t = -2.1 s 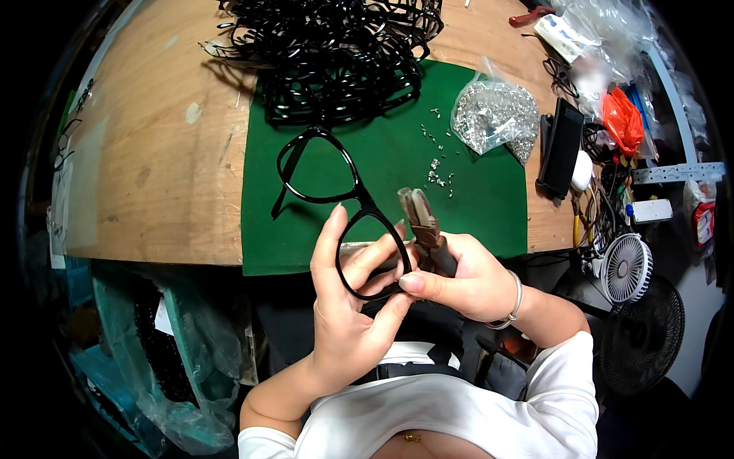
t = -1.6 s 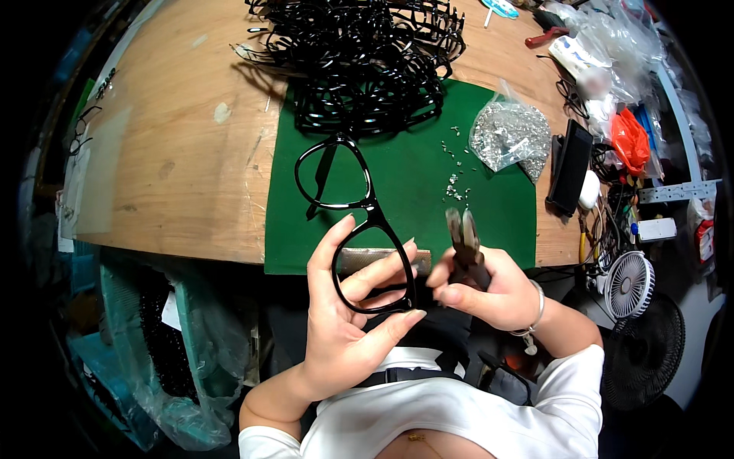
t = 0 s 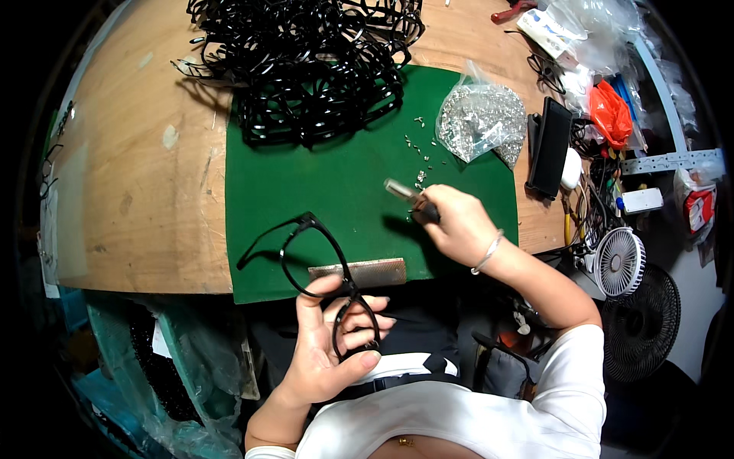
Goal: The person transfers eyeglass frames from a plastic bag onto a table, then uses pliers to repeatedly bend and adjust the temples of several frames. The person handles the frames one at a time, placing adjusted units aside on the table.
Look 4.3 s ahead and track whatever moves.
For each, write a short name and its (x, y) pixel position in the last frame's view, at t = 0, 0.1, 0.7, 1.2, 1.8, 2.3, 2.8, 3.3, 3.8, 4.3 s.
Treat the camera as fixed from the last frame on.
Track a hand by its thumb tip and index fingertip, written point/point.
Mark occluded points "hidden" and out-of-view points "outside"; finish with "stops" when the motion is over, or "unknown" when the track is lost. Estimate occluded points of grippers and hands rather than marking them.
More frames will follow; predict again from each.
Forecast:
flat-nose pliers: (420, 203) (419, 209) (418, 251) (410, 248) (402, 256) (418, 325) (405, 317) (421, 251) (427, 244) (429, 226)
black eyeglass frame: (344, 287) (338, 306) (372, 308) (375, 329) (363, 349) (352, 361) (360, 364) (333, 365) (166, 249) (166, 249)
left hand: (374, 353)/(328, 274) (353, 332)/(349, 314) (394, 322)/(373, 282) (401, 341)/(384, 291) (390, 360)/(379, 303) (372, 374)/(377, 335) (378, 370)/(377, 326) (355, 374)/(353, 317) (195, 184)/(187, 167) (354, 107)/(337, 116)
right hand: (427, 224)/(426, 208) (423, 222)/(425, 212) (386, 278)/(393, 272) (387, 287)/(389, 284) (389, 299)/(390, 302) (412, 355)/(412, 340) (403, 344)/(424, 320) (415, 285)/(415, 262) (417, 265)/(416, 247) (442, 239)/(436, 209)

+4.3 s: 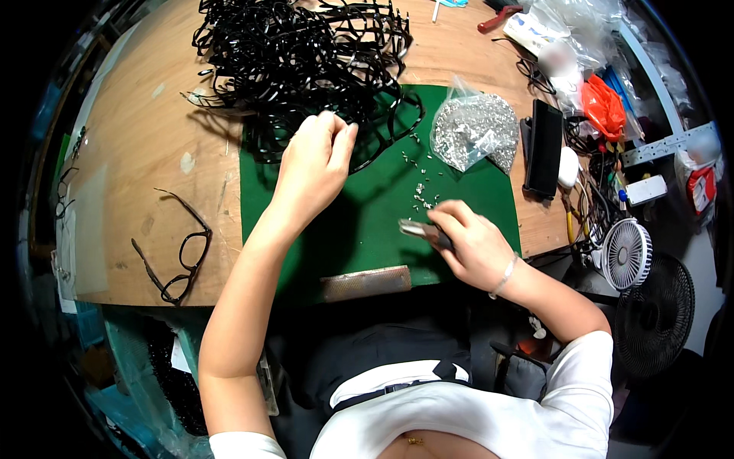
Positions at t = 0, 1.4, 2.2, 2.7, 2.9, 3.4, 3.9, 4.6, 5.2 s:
flat-nose pliers: (431, 234) (443, 241) (404, 264) (415, 328) (411, 322) (422, 251) (430, 219) (420, 261) (410, 256)
black eyeglass frame: (369, 143) (319, 256) (324, 243) (332, 253) (334, 253) (333, 246) (358, 288) (373, 313) (372, 334)
left hand: (352, 129)/(338, 137) (388, 317)/(308, 266) (397, 321)/(315, 245) (387, 344)/(308, 258) (381, 334)/(310, 257) (382, 322)/(319, 251) (394, 345)/(328, 272) (400, 324)/(371, 284) (410, 353)/(389, 297)
right hand: (444, 247)/(436, 218) (421, 268)/(423, 258) (396, 305)/(397, 304) (408, 358)/(422, 340) (401, 351)/(427, 323) (428, 264)/(426, 227) (438, 234)/(438, 223) (386, 287)/(390, 278) (394, 293)/(398, 293)

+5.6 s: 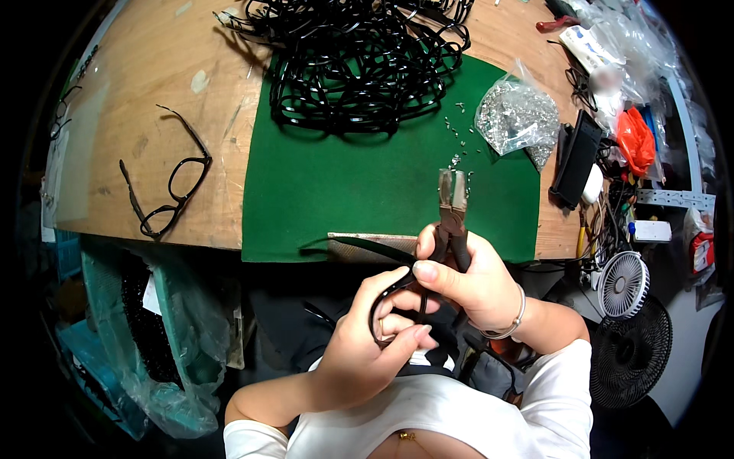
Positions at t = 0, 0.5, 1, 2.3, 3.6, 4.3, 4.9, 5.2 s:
flat-nose pliers: (453, 224) (447, 308) (433, 300) (456, 229) (438, 187) (453, 226) (447, 299) (435, 310)
black eyeglass frame: (401, 310) (374, 337) (371, 340) (160, 189) stops
black eyeglass frame: hidden hidden hidden hidden (320, 213) (346, 198) (359, 197) (374, 206)
left hand: (418, 332)/(407, 271) (390, 360)/(404, 309) (395, 354)/(400, 303) (217, 136)/(214, 102) (371, 310)/(293, 217) (409, 284)/(341, 210) (401, 325)/(320, 204) (407, 327)/(332, 208)
right hand: (418, 268)/(421, 258) (441, 337)/(436, 321) (428, 319)/(447, 302) (445, 249)/(447, 229) (446, 204)/(451, 191) (413, 269)/(413, 251) (440, 337)/(428, 318) (425, 348)/(439, 317)

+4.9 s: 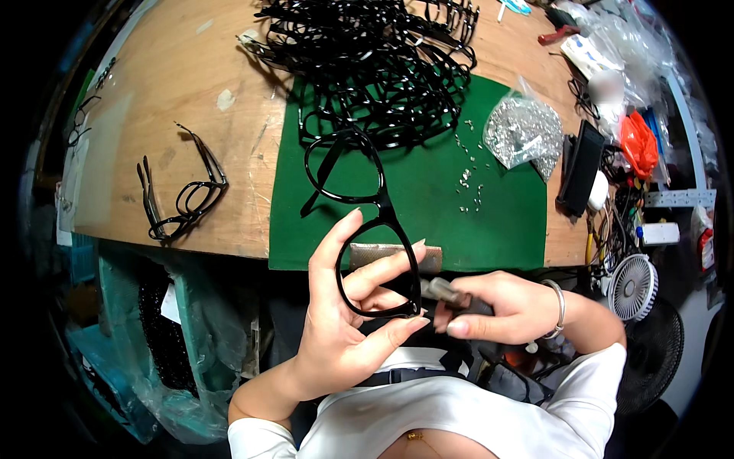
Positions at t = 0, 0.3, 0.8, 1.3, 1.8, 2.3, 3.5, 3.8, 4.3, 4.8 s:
flat-nose pliers: (459, 298) (448, 310) (460, 242) (470, 199) (474, 221) (451, 222) (448, 299) (445, 239) (448, 241) (452, 242)
black eyeglass frame: (378, 207) (393, 215) (387, 209) (396, 252) (400, 284) (409, 289) (396, 335) (398, 321) (221, 203) (179, 204)
left hand: (417, 321)/(345, 212) (422, 323)/(355, 217) (418, 301)/(366, 213) (419, 318)/(362, 233) (414, 307)/(401, 264) (423, 313)/(414, 262) (411, 347)/(416, 308) (410, 339)/(414, 286) (232, 202)/(241, 189) (220, 181)/(202, 155)
right hand: (452, 332)/(441, 317) (439, 343)/(452, 317) (460, 262)/(465, 218) (470, 215)/(477, 205) (462, 243)/(463, 234) (426, 255)/(426, 250) (439, 325)/(459, 305) (435, 264)/(443, 245) (440, 258)/(445, 245) (447, 260)/(451, 244)

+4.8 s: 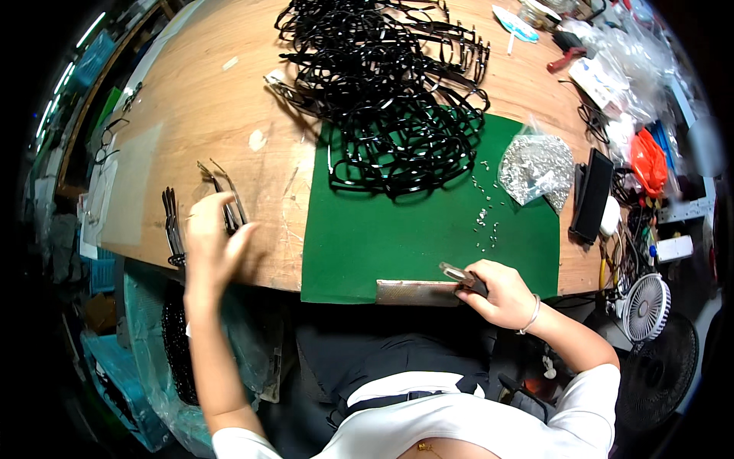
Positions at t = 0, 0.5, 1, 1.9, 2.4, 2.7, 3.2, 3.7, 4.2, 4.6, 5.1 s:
flat-nose pliers: (468, 279) (483, 287) (487, 245) (479, 286) (480, 290) (457, 341) (471, 311) (495, 262) (483, 267) (464, 261) (458, 270)
black eyeglass frame: hidden (491, 210) (361, 257) (393, 256) (400, 254) (407, 258) (416, 253) (395, 303) (420, 322) (425, 319) (424, 345)
left hand: (253, 221)/(236, 197) (426, 179)/(427, 178) (353, 318)/(316, 278) (441, 320)/(381, 267) (437, 341)/(377, 257) (428, 350)/(379, 259) (428, 336)/(380, 254) (415, 358)/(371, 296) (431, 337)/(417, 304) (443, 340)/(427, 296) (439, 366)/(433, 309)
right hand: (463, 295)/(467, 281) (486, 300)/(485, 282) (492, 262)/(493, 249) (444, 312)/(447, 297) (458, 332)/(454, 322) (454, 366)/(459, 349) (465, 337)/(459, 306) (494, 279)/(497, 256) (471, 286)/(475, 274) (437, 291)/(440, 288) (447, 302)/(444, 305)

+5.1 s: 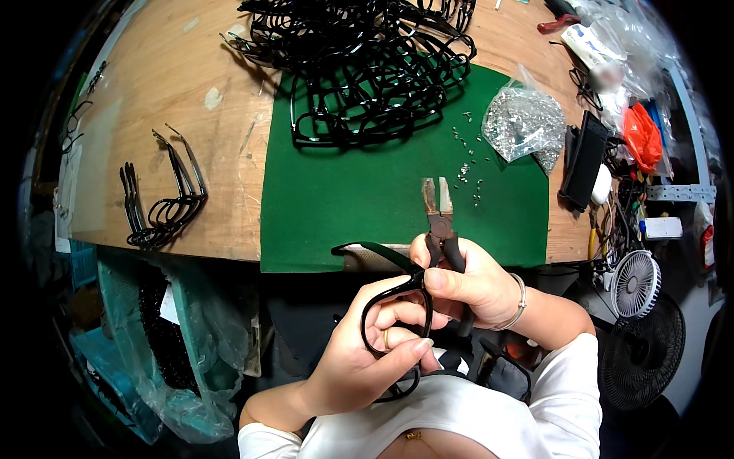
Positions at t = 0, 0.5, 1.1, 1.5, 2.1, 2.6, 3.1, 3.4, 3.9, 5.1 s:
flat-nose pliers: (442, 231) (440, 235) (445, 303) (439, 295) (480, 226) (481, 226) (461, 256) (443, 258) (421, 265) (459, 161)
black eyeglass frame: (400, 324) (397, 329) (380, 338) (393, 337) (226, 229) (153, 215) (147, 203) hidden hidden hidden
black eyeglass frame: hidden hidden hidden hidden hidden hidden hidden (337, 120) (441, 151) (347, 240)
left hand: (419, 345)/(412, 277) (419, 349)/(410, 283) (398, 359)/(407, 312) (404, 349)/(410, 303) (284, 261)/(273, 210) (189, 203)/(173, 202) (315, 144)/(316, 110) (324, 115)/(313, 111) (415, 131)/(398, 155) (373, 225)/(374, 207)
right hand: (428, 270)/(424, 273) (417, 280)/(421, 277) (439, 332)/(439, 312) (437, 324)/(452, 305) (453, 240)/(449, 230) (457, 232)/(454, 230) (440, 247)/(446, 240) (432, 256)/(445, 241) (422, 266)/(433, 245) (467, 174)/(472, 142)

